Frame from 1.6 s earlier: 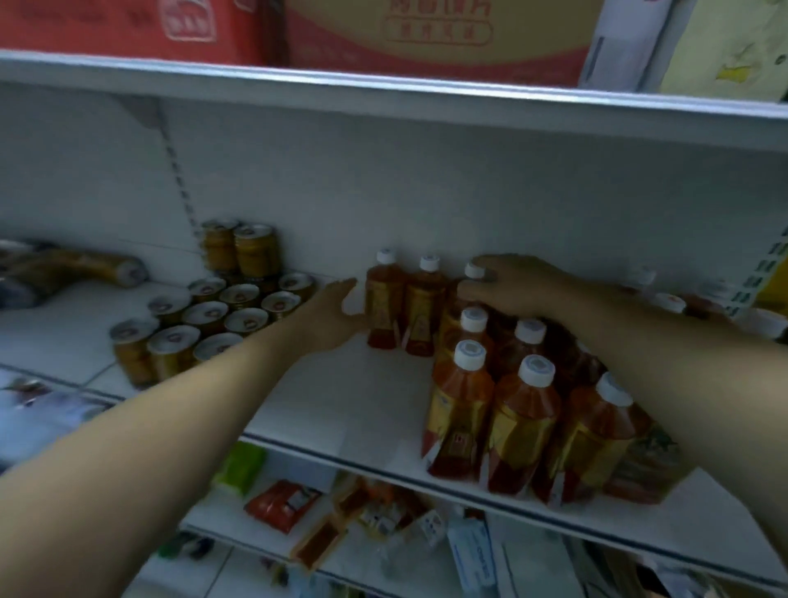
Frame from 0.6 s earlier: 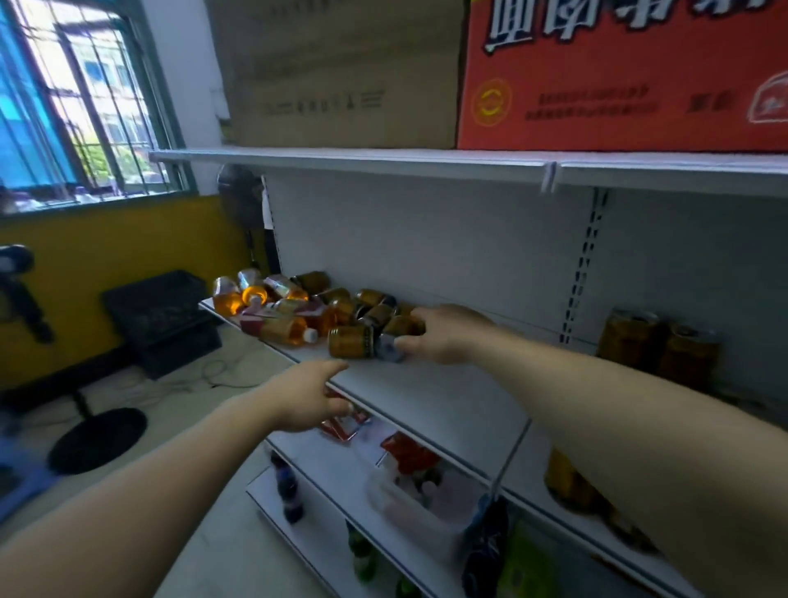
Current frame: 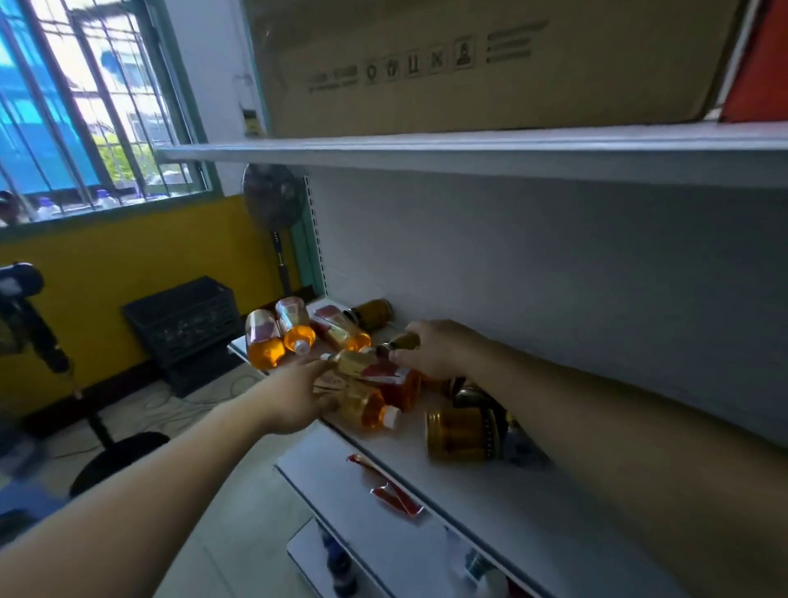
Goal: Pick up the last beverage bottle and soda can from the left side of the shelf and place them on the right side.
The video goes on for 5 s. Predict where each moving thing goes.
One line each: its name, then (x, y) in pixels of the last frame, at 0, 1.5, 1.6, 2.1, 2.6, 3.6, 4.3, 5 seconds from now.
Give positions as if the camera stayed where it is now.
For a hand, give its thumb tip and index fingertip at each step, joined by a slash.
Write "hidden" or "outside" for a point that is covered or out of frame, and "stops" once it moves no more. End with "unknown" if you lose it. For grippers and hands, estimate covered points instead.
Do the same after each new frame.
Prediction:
iced tea bottle with white cap: (264, 339) (251, 306) (253, 291) (460, 415) (590, 498) hidden hidden hidden
iced tea bottle with white cap: (294, 324) (284, 286) (295, 289) (550, 469) outside hidden hidden hidden
left hand: (339, 398)/(334, 353) (257, 300)/(255, 262) (259, 286)/(258, 253) (475, 433)/(484, 345) (604, 550)/(589, 445) unknown
right hand: (386, 351)/(406, 324) (316, 249)/(331, 242) (333, 235)/(344, 226) (632, 386)/(667, 362) outside unknown

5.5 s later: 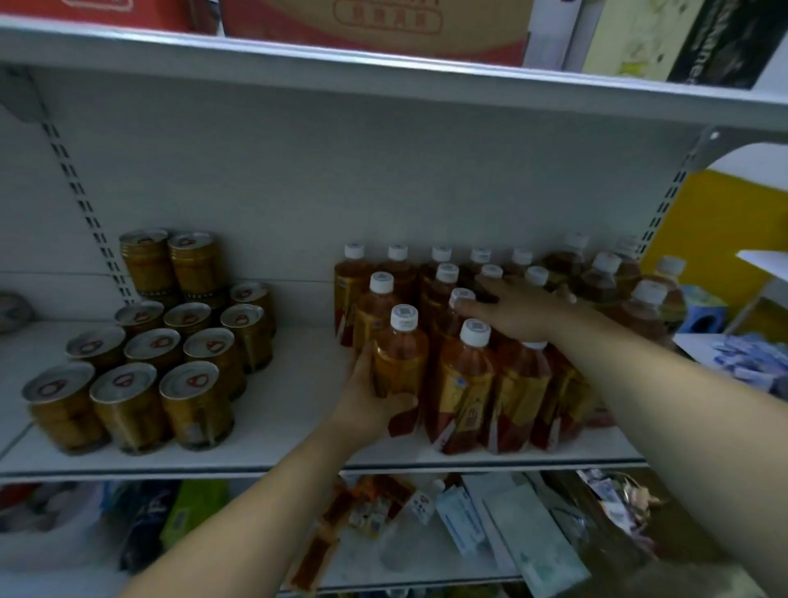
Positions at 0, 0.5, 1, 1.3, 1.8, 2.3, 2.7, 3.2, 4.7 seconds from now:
iced tea bottle with white cap: (400, 370) (412, 360) (401, 357) (395, 347) (403, 343) stops
left hand: (416, 397)/(387, 336) (434, 365)/(378, 312) (420, 417)/(374, 320) (395, 405)/(378, 329) (375, 373)/(372, 311) outside outside outside outside
right hand: (455, 299)/(471, 277) (460, 288)/(468, 284) (460, 288)/(468, 289) (459, 287)/(471, 303) (449, 286)/(461, 288) (24, 305)/(107, 277) outside outside outside

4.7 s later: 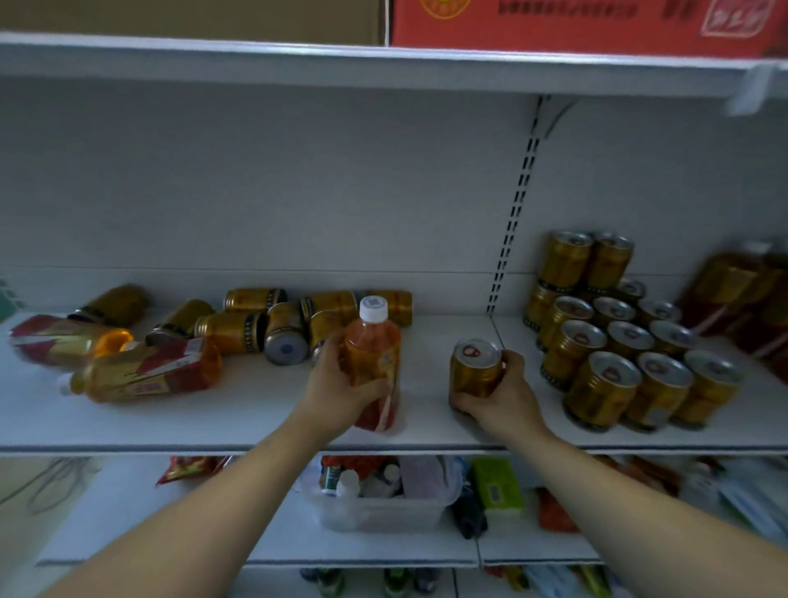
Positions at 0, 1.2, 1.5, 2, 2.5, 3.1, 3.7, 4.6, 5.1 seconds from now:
iced tea bottle with white cap: (372, 366) outside outside (781, 353) (771, 326) (769, 302) stops
gold soda can: (475, 375) outside outside outside outside outside (688, 282) (644, 263) (644, 263)
left hand: (385, 386)/(359, 338) outside outside outside/(754, 336) outside/(739, 322) (781, 331)/(721, 290) (683, 360)/(611, 321) (687, 357)/(612, 318) (632, 346)/(573, 303)
right hand: (448, 396)/(488, 355) outside outside outside outside outside (671, 288)/(682, 265) (632, 290)/(641, 267) (629, 326)/(616, 316)

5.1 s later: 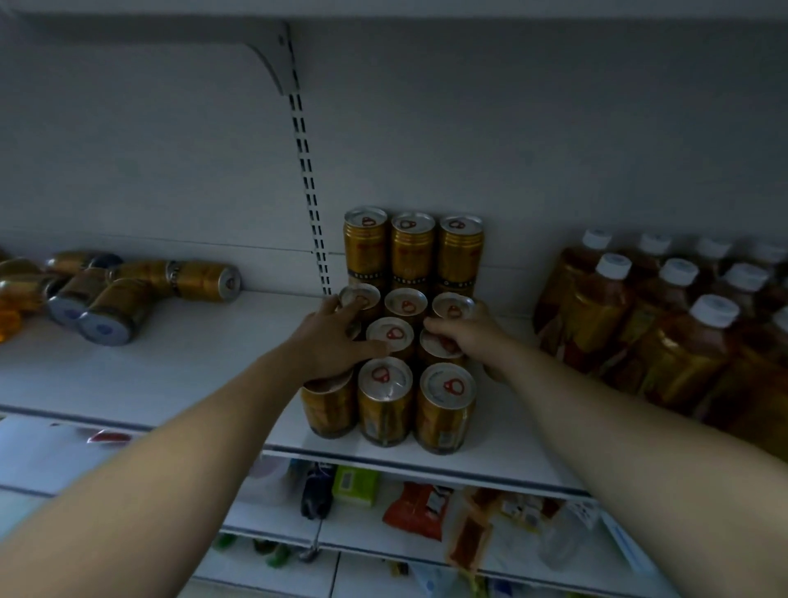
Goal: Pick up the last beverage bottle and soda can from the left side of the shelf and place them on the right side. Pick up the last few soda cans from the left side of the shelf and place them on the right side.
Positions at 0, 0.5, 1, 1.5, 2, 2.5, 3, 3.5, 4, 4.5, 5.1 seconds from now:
iced tea bottle with white cap: hidden outside outside outside outside outside outside (73, 339) (425, 372) (589, 357) (581, 402)
iced tea bottle with white cap: hidden outside outside outside outside outside outside (199, 413) (612, 532) (676, 442) (686, 413)
left hand: (392, 346)/(365, 291) (385, 363)/(367, 303) (110, 400)/(100, 339) outside outside outside outside (72, 357)/(86, 317) (462, 399)/(466, 354) (606, 394)/(614, 348) (613, 449)/(562, 363)
right hand: (417, 323)/(445, 311) (395, 318)/(421, 280) (134, 309)/(184, 274) outside outside outside outside (72, 383)/(182, 351) (543, 480)/(700, 505) (640, 414)/(718, 399) (687, 414)/(774, 373)

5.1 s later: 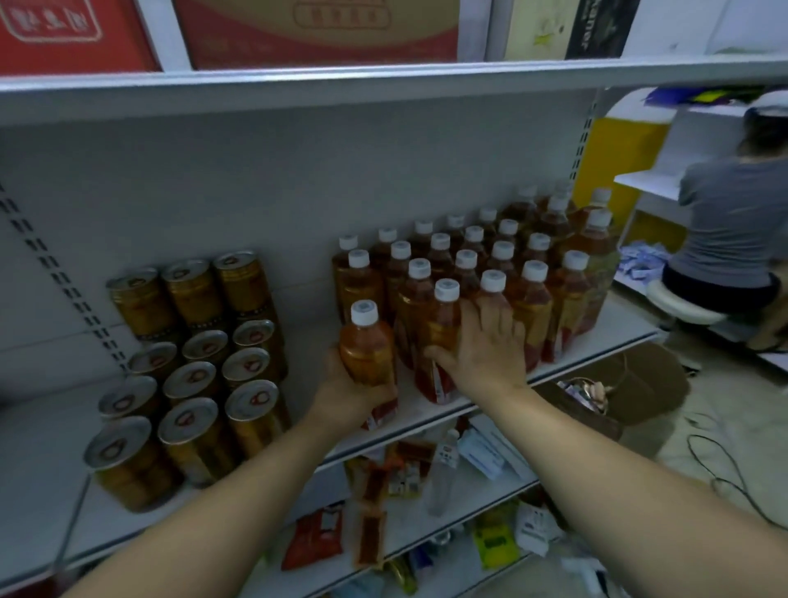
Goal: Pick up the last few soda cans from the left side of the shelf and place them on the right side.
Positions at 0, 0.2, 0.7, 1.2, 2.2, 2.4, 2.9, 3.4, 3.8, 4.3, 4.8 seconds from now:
iced tea bottle with white cap: (368, 365) (370, 361) (382, 330) (384, 327) hidden hidden hidden hidden hidden hidden hidden
gold soda can: outside outside outside outside outside outside outside outside outside outside (138, 411)
left hand: (395, 389)/(351, 342) (392, 395)/(348, 340) (396, 356)/(358, 314) (391, 341)/(346, 303) outside outside outside outside outside outside (48, 408)/outside
right hand: (428, 342)/(463, 295) (423, 340)/(462, 280) (413, 283)/(415, 248) (412, 283)/(409, 257) outside outside outside outside outside outside (61, 395)/(149, 351)

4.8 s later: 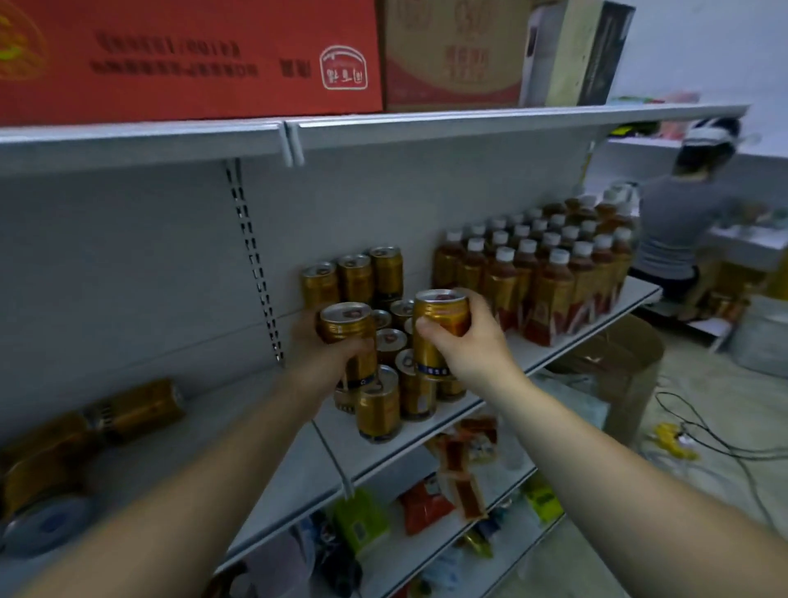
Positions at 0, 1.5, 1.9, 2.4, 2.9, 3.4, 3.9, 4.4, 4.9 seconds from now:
gold soda can: (348, 345) (339, 305) stops
gold soda can: (440, 333) hidden (375, 289) stops
gold soda can: outside outside outside outside outside outside outside (241, 455) (382, 362)
gold soda can: outside outside outside outside outside outside outside (373, 485) (518, 375)
left hand: (374, 340)/(355, 301) (301, 385)/(251, 357) outside outside outside outside outside (247, 488)/(214, 409) (416, 375)/(381, 328)
right hand: (416, 316)/(446, 289) (301, 310)/(294, 267) (28, 456)/(56, 386) outside outside outside outside (304, 504)/(360, 431) (489, 367)/(519, 329)

